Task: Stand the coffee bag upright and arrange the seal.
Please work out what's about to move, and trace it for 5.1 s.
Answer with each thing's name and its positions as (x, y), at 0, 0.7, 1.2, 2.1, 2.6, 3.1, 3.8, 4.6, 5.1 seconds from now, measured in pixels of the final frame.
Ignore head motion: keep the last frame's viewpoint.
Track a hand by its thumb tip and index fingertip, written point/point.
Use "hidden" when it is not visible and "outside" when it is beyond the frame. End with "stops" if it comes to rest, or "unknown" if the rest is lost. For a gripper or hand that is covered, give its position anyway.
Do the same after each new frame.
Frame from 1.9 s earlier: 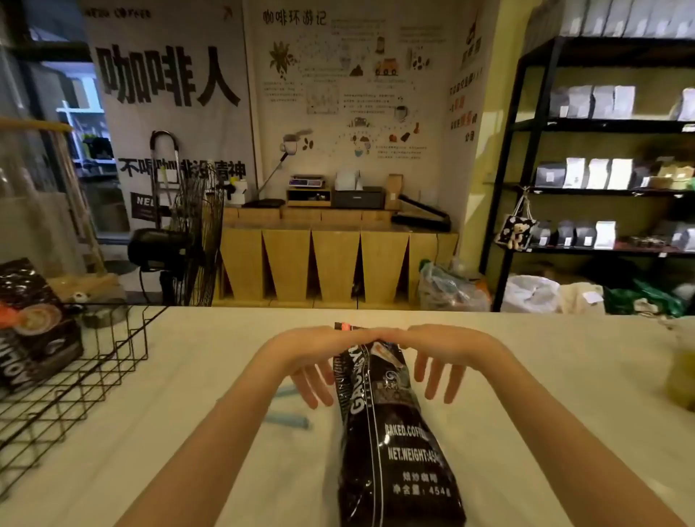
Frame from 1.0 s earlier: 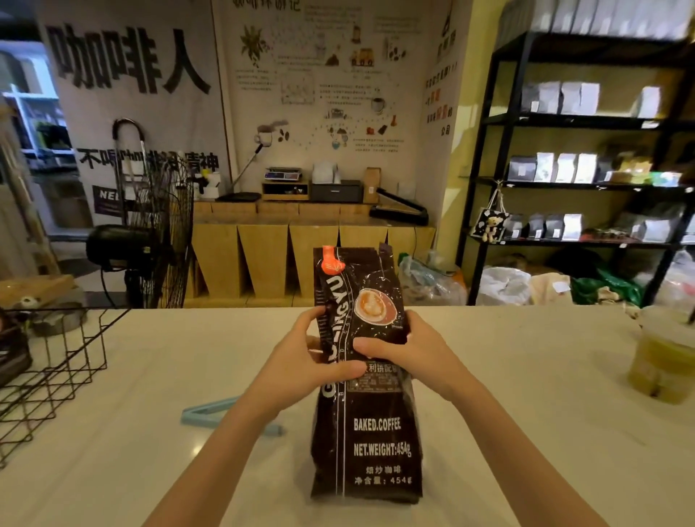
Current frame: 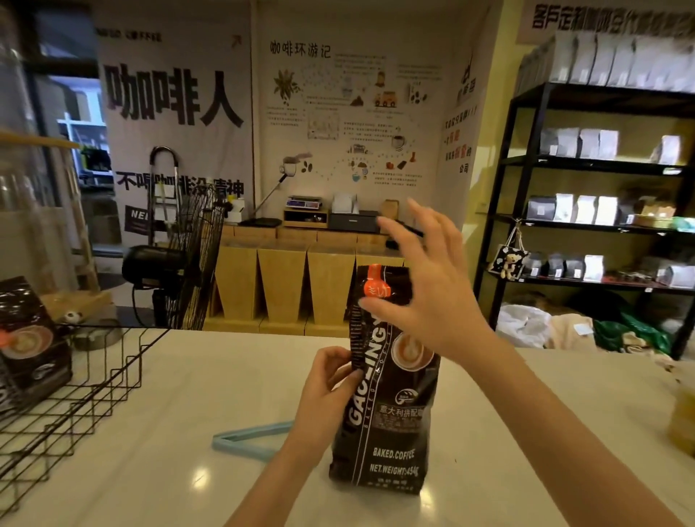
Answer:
dark brown coffee bag: (391, 380) (399, 387) (399, 387) (400, 386) (395, 389) (405, 388) (395, 386) (394, 394) (383, 388)
left hand: (362, 371)/(357, 356) (363, 372)/(377, 376) (354, 375)/(377, 388) (368, 398)/(373, 387) (369, 399)/(363, 383) (384, 380)/(381, 375) (368, 385)/(367, 382) (464, 317)/(448, 315) (444, 299)/(403, 310)
right hand: (357, 298)/(380, 211) (359, 284)/(378, 287) (347, 295)/(349, 286) (363, 288)/(366, 284) (353, 282)/(353, 279) (352, 248)/(375, 281) (466, 312)/(463, 295) (411, 421)/(424, 387) (407, 424)/(417, 387)

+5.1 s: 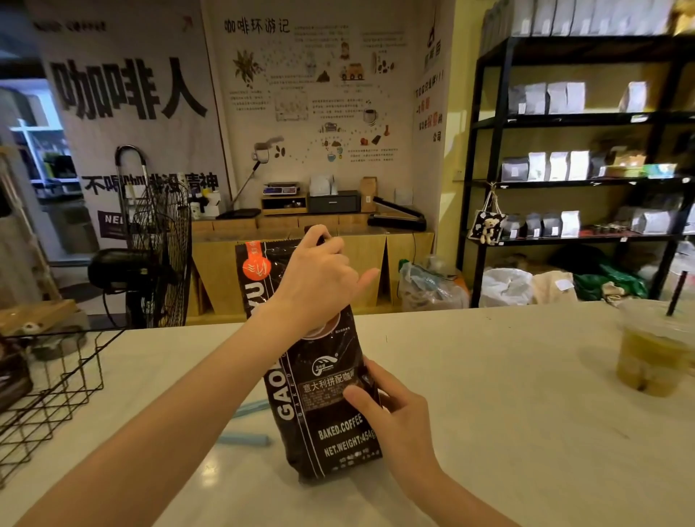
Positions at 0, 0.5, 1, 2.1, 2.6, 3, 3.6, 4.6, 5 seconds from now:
left hand: (376, 266)/(341, 281) (379, 256)/(344, 276) (392, 277)/(356, 289) (367, 264)/(339, 289) (390, 271)/(353, 287) (310, 297)/(267, 261) (310, 326)/(302, 305) (279, 279)/(301, 301) (278, 290)/(285, 330)
right hand: (344, 390)/(354, 354) (345, 396)/(353, 357) (348, 409)/(364, 361) (351, 392)/(353, 349) (342, 371)/(357, 328) (337, 342)/(332, 329) (338, 321)/(338, 295) (339, 290)/(334, 285) (336, 294)/(336, 295)

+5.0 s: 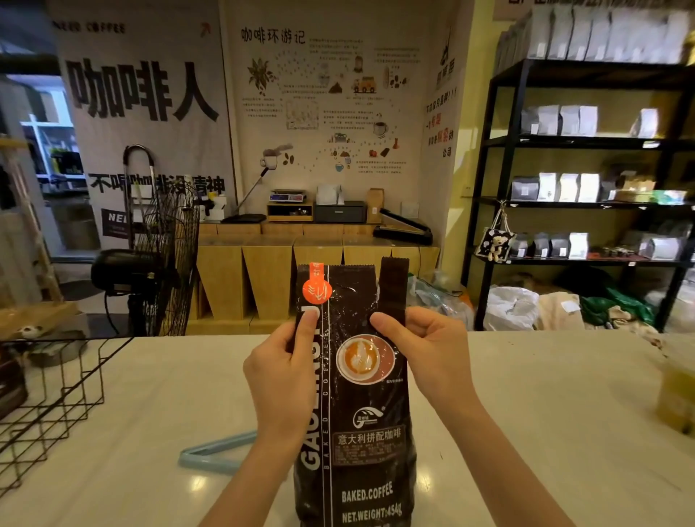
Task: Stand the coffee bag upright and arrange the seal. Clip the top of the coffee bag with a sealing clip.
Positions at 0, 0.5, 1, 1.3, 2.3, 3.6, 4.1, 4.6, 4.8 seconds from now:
dark brown coffee bag: (354, 400) (351, 396) (353, 403) (354, 400) (357, 427) (355, 422) (356, 427) stops
light blue sealing clip: (217, 454) (217, 454) (217, 454) (217, 454) (217, 454) (217, 454) (252, 361) (330, 336) (347, 350)
left hand: (313, 311)/(317, 357) (309, 309)/(322, 336) (305, 316)/(318, 351) (310, 314)/(322, 309) (326, 325)/(331, 328) (216, 455)/(232, 440) (241, 370)/(247, 369) (310, 335)/(305, 303) (325, 343)/(325, 312)
right hand: (374, 318)/(374, 319) (380, 309)/(370, 338) (380, 314)/(384, 347) (384, 318)/(385, 294) (387, 331)/(377, 320) (380, 320)/(372, 318) stops

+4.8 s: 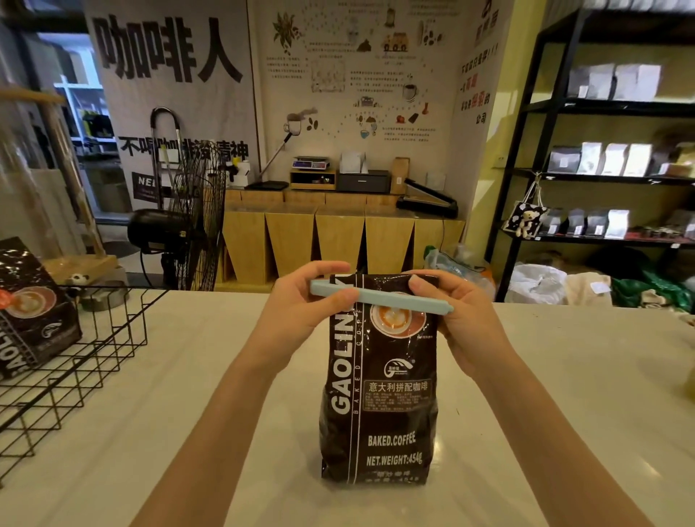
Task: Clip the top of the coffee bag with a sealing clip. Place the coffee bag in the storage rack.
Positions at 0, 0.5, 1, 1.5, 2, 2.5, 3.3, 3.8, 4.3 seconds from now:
dark brown coffee bag: (380, 378) (384, 380) (384, 382) (384, 383) (385, 388) (382, 386) (275, 305) outside outside
light blue sealing clip: (381, 298) (399, 292) (399, 291) (402, 289) (417, 291) (409, 292) (248, 203) outside outside
left hand: (357, 294)/(357, 266) (372, 288)/(364, 265) (369, 289)/(359, 261) (443, 286)/(436, 259) (441, 289)/(441, 270) (420, 303)/(351, 229) (264, 268)/(220, 212) outside outside
right hand: (411, 281)/(404, 276) (463, 248)/(412, 257) (434, 291)/(420, 289) (431, 294)/(424, 285) (439, 294)/(423, 287) (435, 292)/(415, 286) (294, 257)/(298, 231) outside outside

